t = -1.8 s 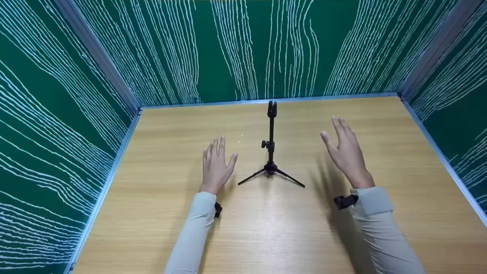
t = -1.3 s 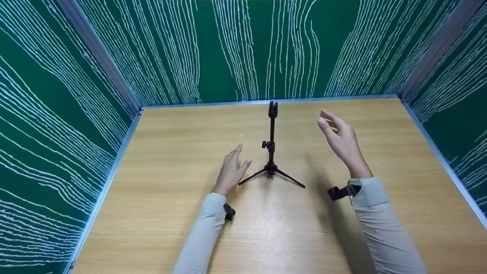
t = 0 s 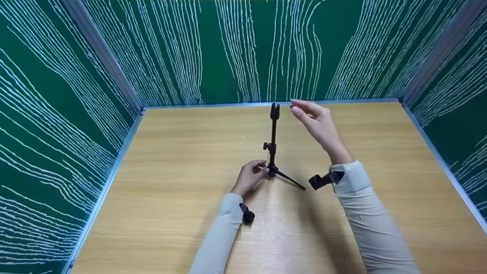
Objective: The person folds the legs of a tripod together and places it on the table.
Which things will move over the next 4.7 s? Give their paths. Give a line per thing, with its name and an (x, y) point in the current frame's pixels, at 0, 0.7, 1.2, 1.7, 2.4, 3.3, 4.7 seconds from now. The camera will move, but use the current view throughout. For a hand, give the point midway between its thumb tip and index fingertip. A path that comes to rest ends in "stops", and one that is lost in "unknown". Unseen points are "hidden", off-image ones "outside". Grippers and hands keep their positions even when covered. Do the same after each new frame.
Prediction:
right hand: (302, 104) (288, 105) (283, 109) (284, 110) (284, 112) (284, 114) (283, 117)

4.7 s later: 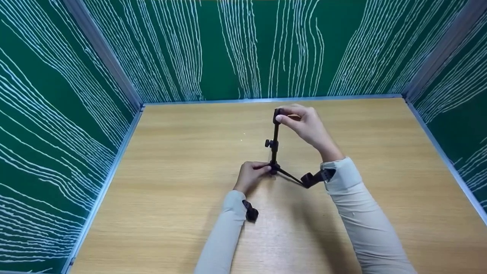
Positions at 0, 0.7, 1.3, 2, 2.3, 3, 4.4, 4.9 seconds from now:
right hand: (286, 113) (286, 113) (286, 114) (286, 113) (286, 116) (286, 122) (284, 130) (284, 131)

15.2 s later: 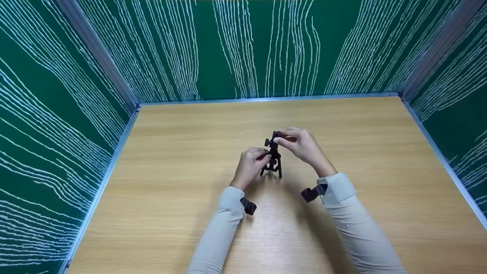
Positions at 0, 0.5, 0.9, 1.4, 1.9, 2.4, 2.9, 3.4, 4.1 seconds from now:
right hand: (284, 135) (283, 135) (284, 136) (284, 135) (285, 136) (292, 149) (293, 164) (293, 171) (290, 173)

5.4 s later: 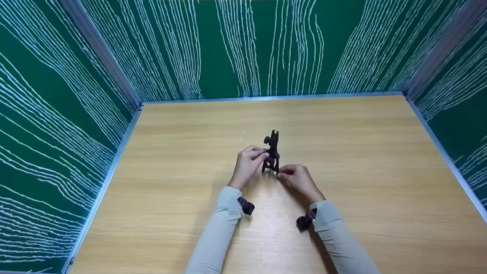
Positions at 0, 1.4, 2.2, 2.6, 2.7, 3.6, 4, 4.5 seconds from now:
left hand: (278, 151) (271, 151) (269, 147) (267, 148) (266, 148) (274, 162) stops
right hand: (287, 173) (280, 176) (274, 176) (276, 173) (278, 172) (290, 161) (287, 162) (286, 164)

